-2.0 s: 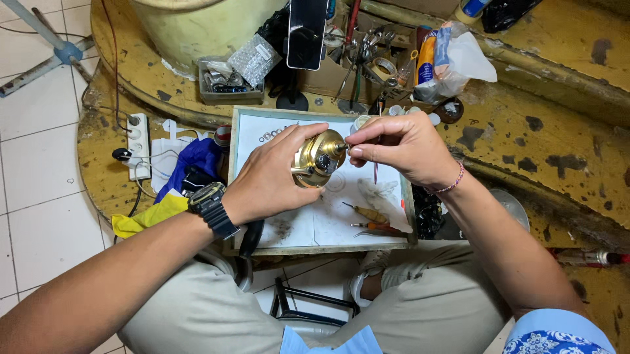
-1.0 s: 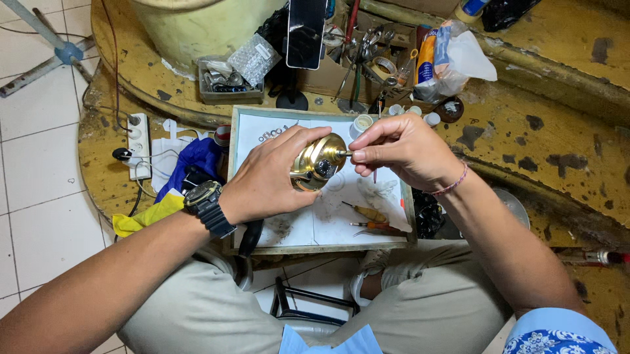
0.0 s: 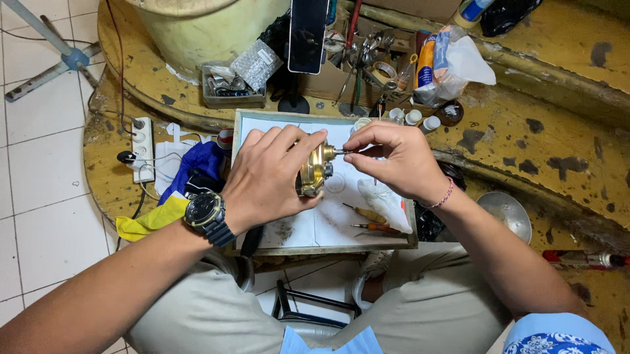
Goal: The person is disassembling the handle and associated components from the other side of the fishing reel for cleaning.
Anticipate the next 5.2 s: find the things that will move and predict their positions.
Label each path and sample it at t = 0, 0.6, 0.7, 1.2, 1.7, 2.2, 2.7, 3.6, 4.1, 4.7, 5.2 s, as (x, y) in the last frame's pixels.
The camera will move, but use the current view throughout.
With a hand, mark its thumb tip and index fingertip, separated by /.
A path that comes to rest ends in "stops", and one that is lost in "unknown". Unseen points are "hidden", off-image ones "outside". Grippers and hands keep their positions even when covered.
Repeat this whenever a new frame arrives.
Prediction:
gold fishing reel: (313, 167) (311, 168) (312, 168) (314, 170) (293, 146) (222, 122) (217, 120) (233, 129) (281, 154) (325, 170) (325, 175)
dark metal spring washers: hidden hidden hidden hidden hidden (258, 142) hidden hidden (277, 127) (365, 172) (378, 178)
left hand: (315, 189)/(327, 137) (312, 187)/(322, 137) (311, 187)/(322, 138) (311, 188)/(326, 140) (307, 172)/(295, 105) (243, 134)/(212, 89) (241, 143)/(209, 91) (255, 153)/(222, 98) (294, 187)/(277, 128) (326, 198)/(327, 145) (337, 195)/(321, 138)
right hand: (349, 156)/(347, 146) (344, 158)/(343, 146) (344, 158)/(344, 146) (341, 159)/(341, 149) (358, 131)/(356, 121) (341, 158)/(329, 162) (289, 125)/(289, 125) (286, 129)/(290, 126) (287, 125)/(288, 120) (361, 165)/(358, 161) (361, 168)/(360, 161)

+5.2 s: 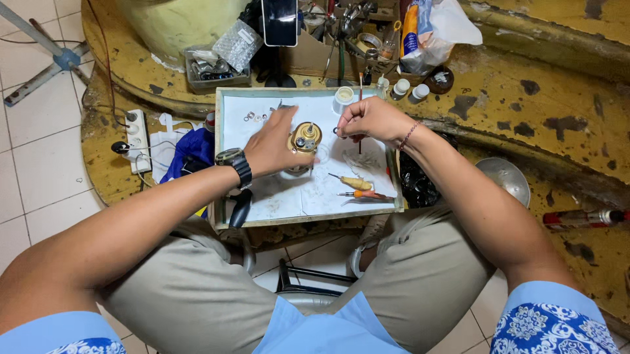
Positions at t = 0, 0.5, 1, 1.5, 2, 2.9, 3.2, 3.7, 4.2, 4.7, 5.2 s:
crumpled white tissue: (369, 167) (369, 167) (380, 184) (345, 116) (321, 118) (321, 106) (321, 109) (312, 109) (313, 102) (317, 105) (319, 112)
dark metal spring washers: (337, 131) (377, 122) (395, 118) (378, 118) hidden hidden hidden hidden hidden hidden hidden
left hand: (315, 162)/(297, 107) (356, 167)/(356, 161) (369, 179)/(364, 171) (337, 116)/(331, 112) (321, 118)/(322, 113) (313, 93)/(319, 94) (321, 104)/(324, 100) (310, 93)/(316, 94) (306, 102)/(316, 86) (308, 107)/(307, 96) (313, 117)/(312, 95)
right hand: (338, 135)/(338, 128) (379, 124)/(372, 118) (384, 118)/(382, 110) (359, 126)/(359, 115) (327, 119)/(325, 111) (328, 98)/(330, 92) (321, 106)/(325, 96) (316, 107)/(318, 95) (318, 100)/(321, 91) (329, 93)/(324, 86) (323, 110)/(318, 106)

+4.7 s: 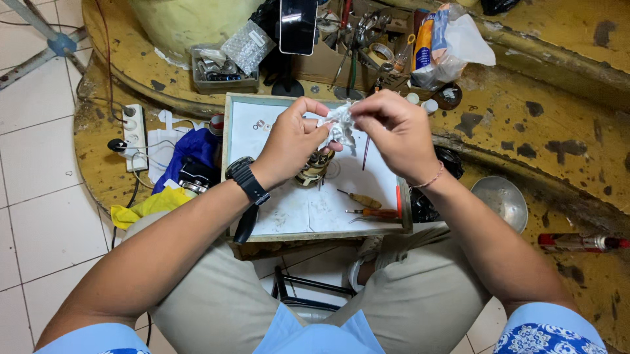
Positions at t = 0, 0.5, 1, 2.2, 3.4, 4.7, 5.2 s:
crumpled white tissue: (340, 126) (341, 133) (350, 142) (388, 202) stops
dark metal spring washers: hidden hidden hidden (345, 140) (335, 131) (325, 129) (329, 130)
left hand: (329, 127)/(328, 115) (335, 138)/(335, 114) (348, 150)/(342, 119) (337, 144)/(344, 140) (329, 136)/(331, 133) (315, 128)/(317, 130) (327, 141)/(329, 133)
right hand: (355, 116)/(352, 110) (346, 133)/(343, 128) (355, 138)/(355, 131) (348, 142)/(347, 133) (337, 135)/(343, 129) (333, 137)/(331, 137) (333, 134)/(333, 126)

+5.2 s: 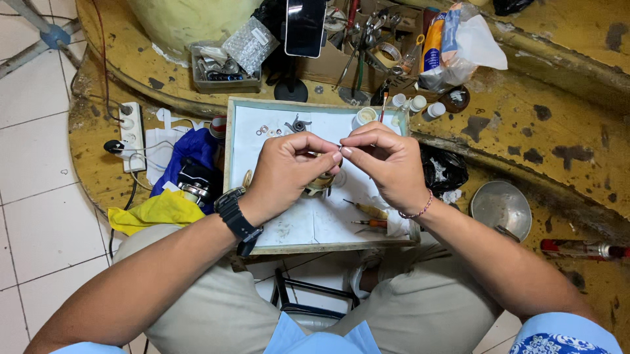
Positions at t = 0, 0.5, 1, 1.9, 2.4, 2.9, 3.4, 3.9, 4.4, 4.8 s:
gold fishing reel: (320, 180) (320, 180) (320, 180) (319, 172) (333, 173) stops
thin metal washer: (259, 132) (259, 132) (259, 132) (259, 132) hidden hidden hidden hidden (300, 144) (322, 186)
left hand: (338, 159)/(340, 150) (340, 160)/(339, 155) (331, 142)/(337, 144) (317, 187)/(314, 151) (289, 137)/(282, 115) (251, 122)/(253, 125) (256, 133)/(253, 135) (253, 119)/(255, 120) (293, 143)/(292, 134) (327, 196)/(320, 179)
right hand: (344, 150)/(345, 142) (338, 160)/(342, 145) (340, 149)/(339, 134) (335, 158)/(332, 149) (338, 162)/(335, 148) (336, 159)/(332, 153) (349, 153)/(342, 141) (388, 149)/(382, 142) (368, 146)/(365, 141) (326, 207)/(324, 193)

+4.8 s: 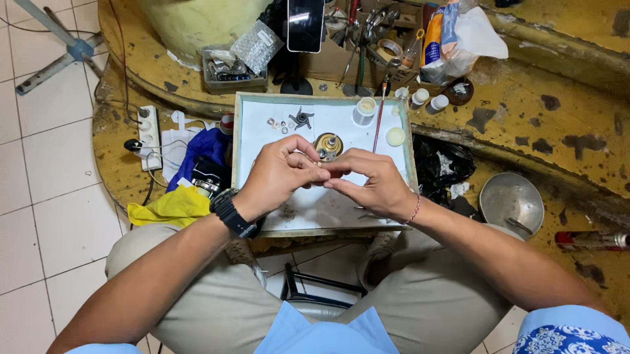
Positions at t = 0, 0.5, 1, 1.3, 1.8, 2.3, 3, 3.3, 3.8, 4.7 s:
crumpled white tissue: (396, 199) (396, 199) (396, 199) (396, 199) (399, 199) (385, 185) (385, 161) (379, 161) (370, 165) (384, 183)
thin metal washer: (320, 164) (333, 170) (332, 170) (345, 164) (366, 168) (369, 170) (376, 159) (372, 161) (366, 165) (360, 151)
left hand: (326, 174)/(319, 159) (327, 165)/(330, 167) (332, 172)/(328, 172) (339, 168)/(339, 168) (359, 170)/(362, 172) (364, 175)/(364, 175) (360, 163)/(358, 163) (366, 164)/(365, 152) (362, 165)/(364, 154) (358, 153)/(355, 142)
right hand: (324, 183)/(321, 170) (333, 174)/(335, 165) (336, 176)/(334, 170) (351, 182)/(356, 189) (397, 190)/(403, 186) (377, 173)/(373, 159) (382, 162)/(378, 161) (380, 161)/(375, 162) (379, 168)/(372, 173) (381, 149)/(385, 134)

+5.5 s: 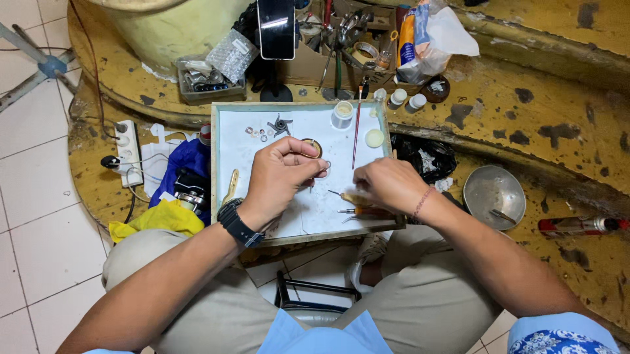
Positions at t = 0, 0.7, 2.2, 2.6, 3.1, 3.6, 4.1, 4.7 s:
thin metal washer: (328, 164) (315, 187) (311, 140) (311, 140) (309, 144) (311, 144) hidden hidden
left hand: (323, 165)/(317, 154) (313, 189)/(313, 177) (279, 186)/(290, 191) (283, 195)/(297, 192) (299, 212)/(306, 218) (317, 269)/(312, 274) (321, 272)/(309, 279) (238, 144)/(239, 150)
right hand: (364, 183)/(357, 182) (316, 188)/(313, 185) (314, 147)/(312, 138) (314, 146)/(312, 135) (313, 150)/(310, 140) (315, 149)/(311, 141) (348, 161)/(344, 164) (380, 183)/(377, 173)

